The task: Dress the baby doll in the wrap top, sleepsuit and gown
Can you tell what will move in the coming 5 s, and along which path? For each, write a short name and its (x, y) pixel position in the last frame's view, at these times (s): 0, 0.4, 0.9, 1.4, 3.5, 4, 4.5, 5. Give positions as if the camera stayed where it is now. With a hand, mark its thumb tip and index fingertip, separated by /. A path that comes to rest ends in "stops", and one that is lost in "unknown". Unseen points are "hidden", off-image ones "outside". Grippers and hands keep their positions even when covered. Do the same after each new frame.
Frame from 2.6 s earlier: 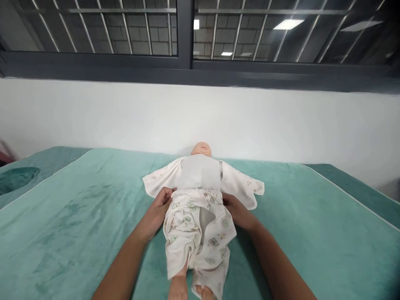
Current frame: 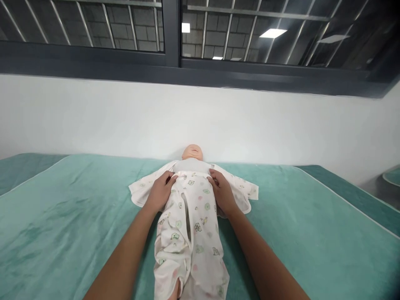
white printed baby pants: (190, 229) (190, 224) (194, 224) (194, 221) (184, 219) stops
left hand: (177, 175)/(176, 182) (176, 166)/(175, 171) (177, 173)/(176, 179) (179, 196)/(182, 192) unknown
right hand: (210, 177)/(207, 180) (212, 174)/(210, 179) (214, 176)/(214, 179) (214, 192)/(210, 191) (206, 184)/(209, 183) (211, 182)/(207, 182) (213, 173)/(211, 171) (202, 168)/(205, 171)

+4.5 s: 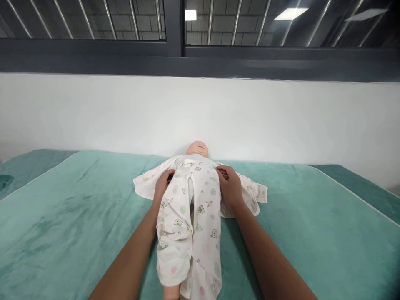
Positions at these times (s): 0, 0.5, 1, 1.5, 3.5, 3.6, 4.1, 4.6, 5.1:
white printed baby pants: (191, 221) (188, 219) (189, 214) (189, 212) (196, 218) (194, 216) (191, 216) stops
left hand: (178, 177)/(179, 172) (171, 166)/(174, 170) (179, 165)/(181, 166) (178, 158)/(177, 161) unknown
right hand: (218, 173)/(216, 171) (206, 168)/(209, 171) (211, 163)/(214, 166) (206, 162)/(211, 167) (212, 185)/(206, 179) (211, 185)/(205, 178) (211, 183)/(207, 181) stops

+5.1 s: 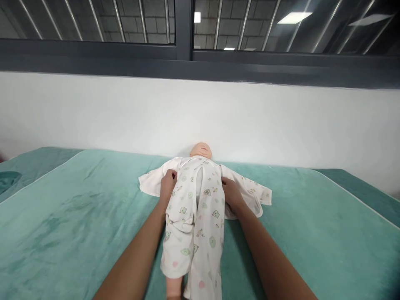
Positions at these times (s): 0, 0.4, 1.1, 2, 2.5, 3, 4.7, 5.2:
white printed baby pants: (196, 217) (190, 233) (179, 239) (175, 277) (184, 258) (185, 284) (196, 240) (201, 251)
left hand: (177, 175)/(178, 176) (164, 206)/(165, 207) (144, 295)/(148, 296) outside outside outside unknown
right hand: (219, 184)/(211, 182) (203, 232)/(201, 233) (174, 288)/(174, 299) outside outside outside (210, 214)/(206, 206) (209, 235)/(204, 216)

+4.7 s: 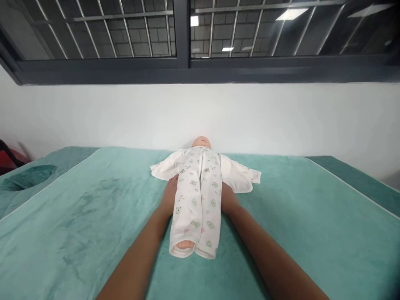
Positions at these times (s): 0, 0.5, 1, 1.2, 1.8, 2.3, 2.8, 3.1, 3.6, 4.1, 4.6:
white printed baby pants: (198, 203) (201, 203) (199, 205) (198, 206) (202, 217) stops
white printed wrap top: (204, 167) (204, 167) (204, 167) (204, 167) (204, 167) (202, 176) (199, 173) (199, 172) (202, 171) (201, 173) (201, 175)
right hand: (209, 189)/(205, 184) (208, 199)/(204, 188) (209, 202)/(203, 190) (211, 200)/(206, 192) (232, 215)/(219, 218) (240, 182)/(246, 188) (202, 173)/(206, 179) (206, 169)/(202, 171) (217, 161)/(215, 159) (193, 149)/(199, 150) (206, 147)/(208, 151)

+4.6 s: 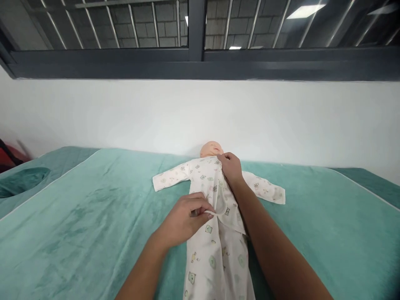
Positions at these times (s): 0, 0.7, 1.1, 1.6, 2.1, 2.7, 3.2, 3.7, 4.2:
left hand: (213, 213)/(217, 220) (204, 171)/(207, 172) (215, 156)/(216, 161) (215, 155)/(216, 158) (217, 155)/(214, 157) (215, 159)/(213, 154) (212, 159)/(215, 159) (215, 169)/(218, 171) (216, 173)/(218, 169)
right hand: (220, 156)/(221, 161) (220, 161)/(224, 166) (221, 160)/(222, 165) (220, 155)/(217, 158) (217, 157)/(215, 158) (216, 160)/(215, 155) (220, 158)/(220, 159) (218, 179)/(221, 179) (223, 173)/(220, 175)

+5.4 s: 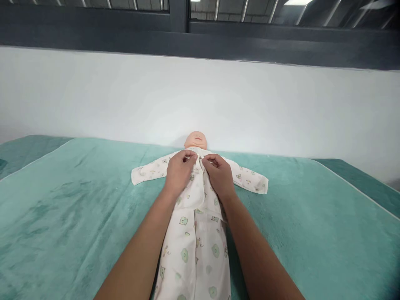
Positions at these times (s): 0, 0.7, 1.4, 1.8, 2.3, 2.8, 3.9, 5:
left hand: (196, 156)/(197, 158) (197, 156)/(199, 161) (196, 157)/(195, 154) (198, 160)/(197, 155) (196, 160)/(194, 155) (196, 158)/(196, 155) (200, 166)/(199, 174) (206, 168)/(201, 172)
right hand: (205, 160)/(204, 161) (204, 161)/(200, 160) (199, 163)/(197, 166) (200, 165)/(201, 164) (200, 163)/(199, 157) (202, 163)/(201, 159) (204, 177)/(208, 180) (207, 164)/(210, 180)

